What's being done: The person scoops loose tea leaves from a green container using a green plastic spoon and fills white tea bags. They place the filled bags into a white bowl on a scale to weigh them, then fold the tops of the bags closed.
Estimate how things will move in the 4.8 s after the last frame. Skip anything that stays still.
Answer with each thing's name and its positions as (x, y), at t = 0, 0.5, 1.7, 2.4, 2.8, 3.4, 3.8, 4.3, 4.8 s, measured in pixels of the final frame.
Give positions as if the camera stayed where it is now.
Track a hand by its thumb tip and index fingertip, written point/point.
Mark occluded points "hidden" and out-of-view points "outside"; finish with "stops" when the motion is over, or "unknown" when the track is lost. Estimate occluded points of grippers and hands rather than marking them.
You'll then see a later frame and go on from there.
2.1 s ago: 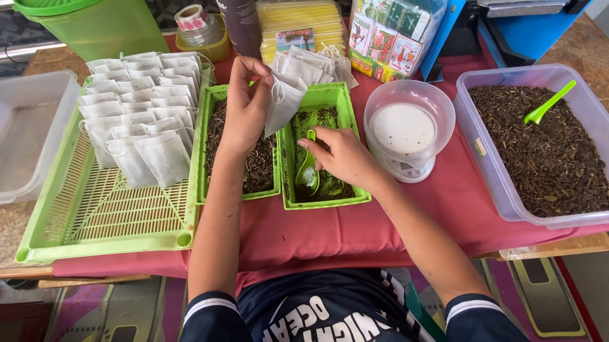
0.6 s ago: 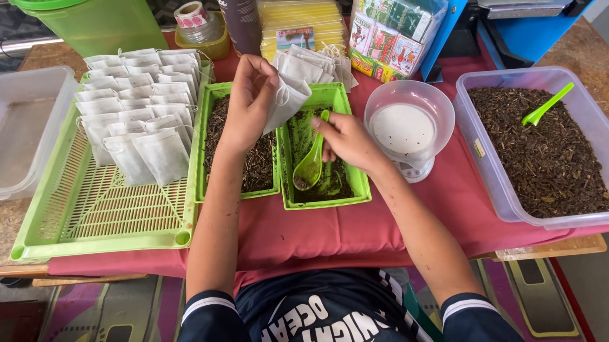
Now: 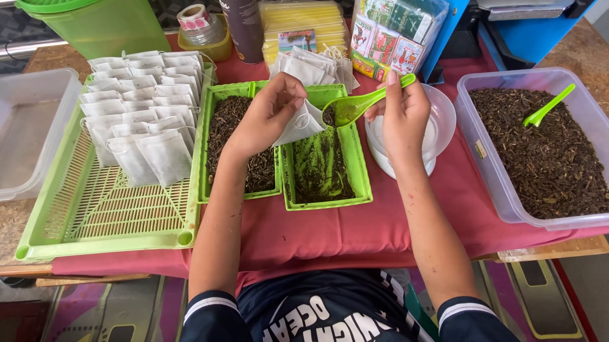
white tea bag: (301, 123) (301, 124) (292, 108) (303, 112) (310, 119) (308, 124) (308, 123) (315, 131) (270, 88)
green plastic spoon: (360, 103) (344, 104) (323, 138) (323, 148) stops
left hand: (299, 104)/(305, 94) (299, 99)/(303, 89) (278, 80)/(280, 74) (296, 89)/(295, 81) (311, 107)/(314, 92) (310, 104)/(313, 93) (301, 99)/(307, 87) (305, 111)/(313, 94) (247, 74)/(252, 65)
right hand: (395, 72)/(381, 87) (367, 99)/(360, 96) (329, 115)/(334, 97) (322, 118)/(325, 116) (328, 116)/(334, 86) (335, 115)/(326, 97) (329, 118)/(327, 116) (330, 118)/(329, 117) (303, 84)/(305, 63)

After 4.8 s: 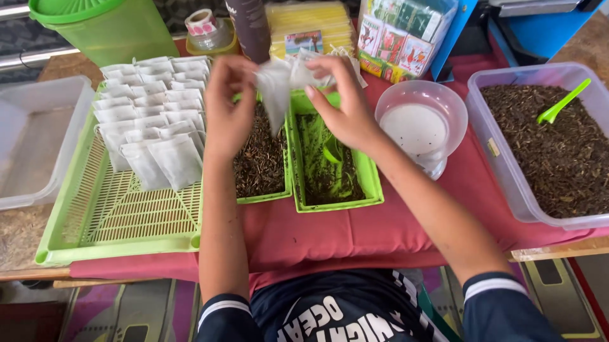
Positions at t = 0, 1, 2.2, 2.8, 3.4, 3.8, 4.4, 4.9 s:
white tea bag: (274, 93) (205, 79) (208, 79) (202, 80) stops
green plastic spoon: (254, 94) (250, 91) (252, 121) (243, 136) (243, 93) (244, 96) (245, 124) (256, 121)
left hand: (251, 79)/(256, 71) (176, 67)/(179, 61) (183, 73)/(179, 60) (175, 75)/(173, 64) stops
right hand: (307, 87)/(308, 67) (245, 85)/(246, 81) (266, 129)/(260, 122) (252, 134)/(246, 125) (253, 86)/(245, 76) (253, 88)/(250, 82) (254, 122)/(248, 119) (253, 112)/(256, 118)

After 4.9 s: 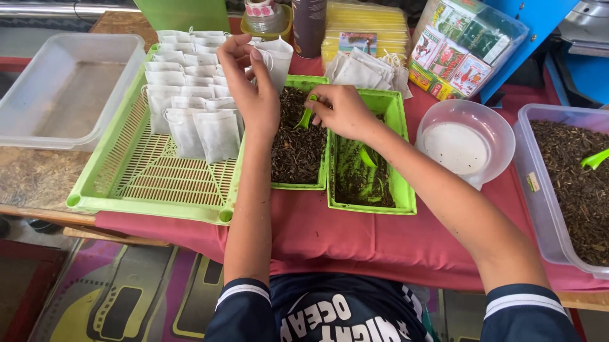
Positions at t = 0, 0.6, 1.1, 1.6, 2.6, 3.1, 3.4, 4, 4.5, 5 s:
white tea bag: (274, 63) (276, 63) (277, 63) (271, 91) (277, 97) (271, 99) (280, 102) (290, 103) (289, 101) (295, 100)
green plastic spoon: (307, 114) (312, 114) (319, 105) (330, 86) (319, 68) (305, 73) (310, 74) (314, 75) (318, 70) (305, 70)
left hand: (252, 53)/(250, 40) (253, 55)/(253, 42) (252, 56)/(259, 42) (248, 83)/(252, 69) (264, 90)/(254, 66) (263, 89)/(256, 67) (274, 91)/(274, 64) (286, 94)/(289, 68) (288, 92)/(290, 68) (285, 89)/(283, 56)
right hand: (306, 104)/(307, 111) (311, 104)/(312, 110) (327, 93)/(328, 97) (349, 69)/(348, 72) (342, 42)/(346, 51) (323, 40)/(324, 50) (324, 41)/(326, 52) (317, 58)/(316, 67) (327, 46)/(326, 55) (304, 52)/(311, 60)

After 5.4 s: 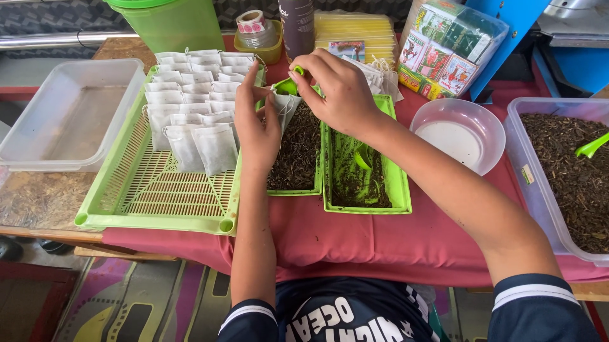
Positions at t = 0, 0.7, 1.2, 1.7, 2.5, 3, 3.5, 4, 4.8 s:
white tea bag: (284, 110) (272, 106) (271, 109) (308, 116) (343, 108) (353, 106) (353, 104) (362, 110) (445, 107)
green plastic spoon: (288, 84) (316, 44) (337, 118) stops
left hand: (267, 97)/(255, 65) (247, 94)/(237, 71) (243, 93)/(233, 76) (289, 101)/(278, 78) (344, 132)/(327, 103) (340, 130)/(328, 126) (335, 124)/(331, 132) (342, 129)/(332, 138) (412, 127)/(407, 125)
right hand: (294, 72)/(295, 69) (346, 13)/(347, 20) (308, 97)/(295, 76) (321, 104)/(317, 101) (345, 138)/(341, 123) (349, 133)/(346, 117) (407, 159)/(403, 135) (481, 229)/(470, 198) (497, 183)/(487, 171)

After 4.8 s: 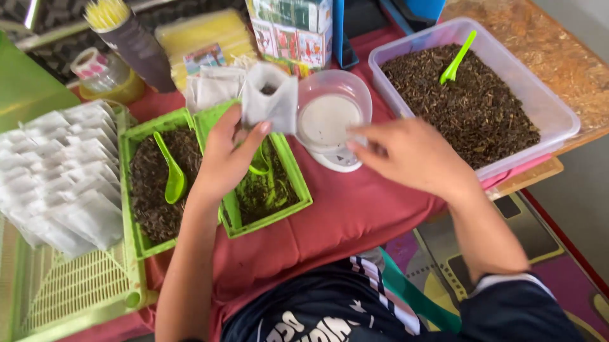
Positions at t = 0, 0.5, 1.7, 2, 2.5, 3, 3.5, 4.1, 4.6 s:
white tea bag: (269, 99) (304, 63) (321, 90) (315, 97) stops
left hand: (260, 125)/(260, 123) (307, 65)/(309, 49) (307, 87)/(297, 93) (301, 81)/(264, 56) (277, 101)/(272, 92) (286, 112)/(276, 97) (286, 112)/(279, 97) (291, 126)/(286, 103) (292, 124)/(286, 103)
right hand: (354, 149)/(347, 138) (309, 59)/(312, 61) (321, 66)/(327, 74) (333, 52)/(339, 28) (345, 51)/(338, 54) (341, 51)/(339, 58) (336, 53)/(336, 64) (334, 51)/(322, 58) (327, 60)/(319, 66)

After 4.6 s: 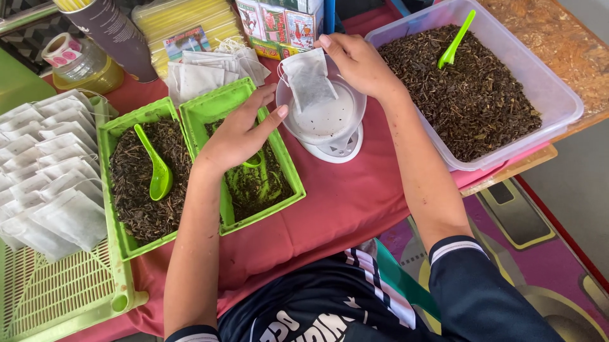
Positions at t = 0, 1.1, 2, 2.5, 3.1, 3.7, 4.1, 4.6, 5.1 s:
white tea bag: (309, 79) (309, 79) (309, 79) (311, 79) (285, 85) (251, 62) (175, 91) (136, 118) (141, 131)
left hand: (284, 109)/(278, 86) (283, 106)/(271, 77) (281, 103)/(268, 77) (281, 103)/(267, 76) (292, 115)/(280, 82) (264, 94)/(259, 78) (197, 117)/(195, 108) (177, 139)/(174, 143) (173, 155)/(170, 148)
right hand: (322, 38)/(313, 46) (323, 43)/(317, 51) (321, 48)/(323, 59) (322, 40)/(319, 54) (319, 40)/(298, 52) (266, 88)/(260, 63) (196, 107)/(181, 62) (153, 117)/(150, 99) (159, 132)/(152, 108)

